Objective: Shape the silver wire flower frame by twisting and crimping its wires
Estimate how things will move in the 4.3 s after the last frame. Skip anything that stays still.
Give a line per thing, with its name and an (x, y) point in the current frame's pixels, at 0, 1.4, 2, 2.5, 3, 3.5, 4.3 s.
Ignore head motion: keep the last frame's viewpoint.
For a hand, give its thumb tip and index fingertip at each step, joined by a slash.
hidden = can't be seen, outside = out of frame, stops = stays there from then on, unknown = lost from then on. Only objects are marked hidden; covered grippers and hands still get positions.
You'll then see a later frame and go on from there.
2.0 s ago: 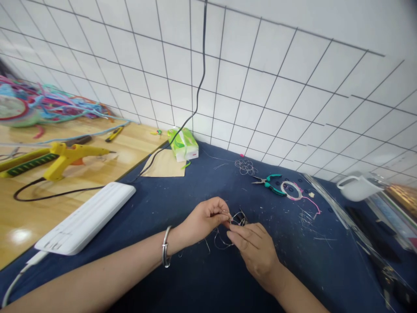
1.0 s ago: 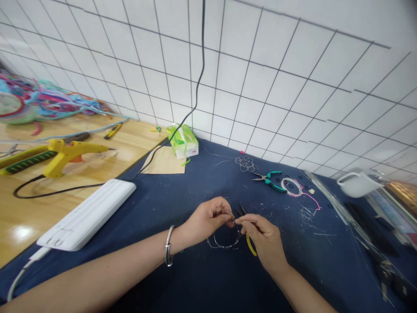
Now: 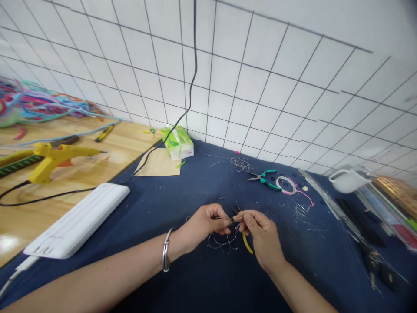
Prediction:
silver wire flower frame: (224, 237) (226, 231) (223, 225) (221, 230) (223, 238) stops
left hand: (231, 222)/(228, 222) (229, 216)/(225, 215) (224, 210)/(221, 209) (226, 213)/(222, 212) (230, 222)/(225, 220) (231, 224)/(225, 222) (228, 219)/(224, 219)
right hand: (247, 216)/(240, 215) (268, 240)/(259, 243) unknown

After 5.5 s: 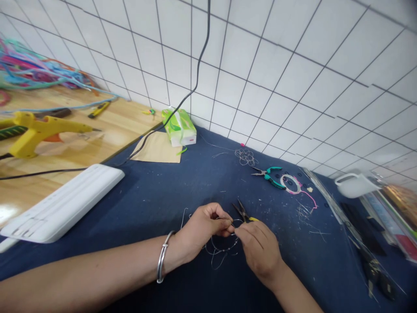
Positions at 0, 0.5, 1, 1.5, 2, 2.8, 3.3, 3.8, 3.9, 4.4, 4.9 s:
silver wire flower frame: (223, 240) (222, 242) (221, 245) (223, 242) (222, 245) (224, 248) (224, 248) (222, 248) (221, 248) (224, 246) (227, 250)
left hand: (233, 221)/(228, 221) (232, 222)/(227, 221) (233, 224)/(227, 222) (233, 225)/(229, 221) (234, 224)/(230, 223) (236, 232)/(236, 229) (234, 231)/(233, 225) (233, 232)/(232, 223) (233, 231)/(232, 224) (234, 226)/(232, 224) (235, 236)/(234, 225)
right hand: (243, 236)/(235, 232) (245, 234)/(236, 232) (241, 235)/(238, 236) (247, 238)/(237, 235) (243, 233)/(239, 236) (247, 231)/(241, 232) (247, 236)/(237, 235) (242, 237)/(239, 241) (241, 237)/(239, 240) (243, 238)/(233, 230) (245, 237)/(239, 230)

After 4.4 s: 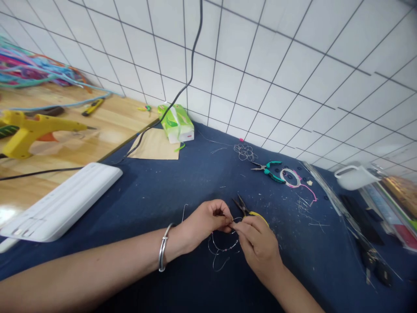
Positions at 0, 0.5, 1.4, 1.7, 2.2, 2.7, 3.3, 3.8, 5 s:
silver wire flower frame: (224, 240) (227, 244) (231, 245) (229, 240) (235, 240) (237, 246) (234, 240) (234, 241) (236, 237)
left hand: (234, 221)/(231, 219) (234, 230)/(233, 219) (238, 231)/(240, 223) (238, 220)/(239, 224) (240, 230)/(239, 226) (242, 229)/(240, 227) (241, 225)/(238, 224) (238, 225)/(236, 223) (239, 223)/(234, 220)
right hand: (243, 231)/(233, 225) (245, 230)/(238, 224) (247, 230)/(242, 221) (247, 229)/(239, 220) (251, 233)/(245, 225) (251, 237)/(241, 235) (247, 235)/(242, 234) (245, 240)/(239, 229) (258, 217)/(259, 200)

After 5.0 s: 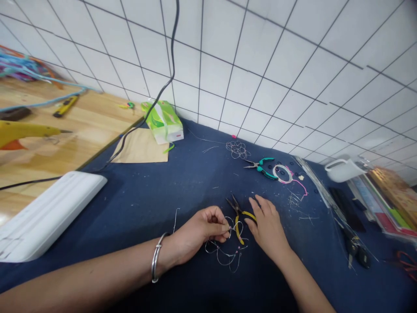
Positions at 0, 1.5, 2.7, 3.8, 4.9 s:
silver wire flower frame: (227, 243) (230, 255) (222, 200) (223, 205) (225, 208)
yellow-handled pliers: (242, 217) (269, 236) (248, 209) (247, 213) (253, 203)
left hand: (229, 228)/(225, 225) (231, 237)/(227, 236) (222, 190)/(219, 191) (225, 193)/(221, 195) (224, 195)/(221, 196)
right hand: (250, 217)/(251, 201) (266, 239)/(266, 230) (246, 217)/(248, 204) (247, 219)/(248, 207) (250, 210)/(248, 205)

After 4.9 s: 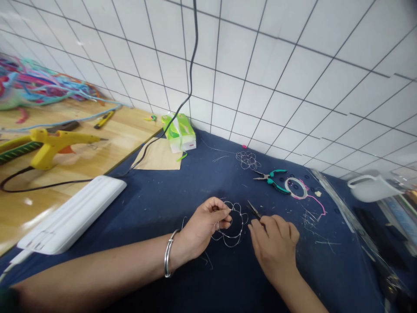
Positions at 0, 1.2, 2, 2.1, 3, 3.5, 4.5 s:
silver wire flower frame: (230, 223) (236, 226) (238, 233) (238, 233) (234, 239) (234, 240) (235, 249)
left hand: (230, 209)/(226, 209) (233, 219)/(231, 220) (233, 227)/(236, 231) (233, 228)/(237, 230) (232, 227)/(236, 229) (237, 224)/(235, 224) (239, 232)/(236, 228)
right hand: (257, 227)/(255, 222) (239, 233)/(235, 234) (246, 233)/(243, 238) (246, 233)/(243, 239) (241, 237)/(238, 237) (241, 237)/(238, 233) (247, 235)/(240, 230)

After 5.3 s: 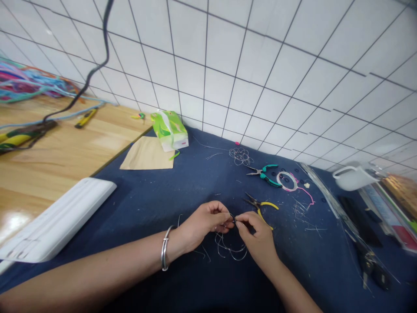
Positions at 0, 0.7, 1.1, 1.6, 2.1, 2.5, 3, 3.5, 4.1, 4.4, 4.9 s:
silver wire flower frame: (231, 239) (232, 238) (233, 239) (230, 234) (229, 239) (228, 242) (228, 242) (228, 241) (227, 227) (228, 225) (230, 229)
left hand: (231, 214)/(229, 217) (231, 212)/(231, 219) (230, 224)/(236, 222) (230, 223)/(231, 217) (228, 227)/(232, 224) (226, 230)/(232, 227) (225, 229)/(233, 226) (228, 229)/(233, 224) (228, 219)/(228, 217) stops
right hand: (243, 222)/(237, 221) (243, 224)/(238, 225) (244, 224)/(240, 223) (243, 227)/(238, 217) (239, 229)/(235, 226) (238, 231)/(234, 227) (239, 230)/(234, 228) (239, 229)/(234, 225) (238, 227)/(235, 220) (236, 229)/(232, 216) (238, 226)/(235, 229)

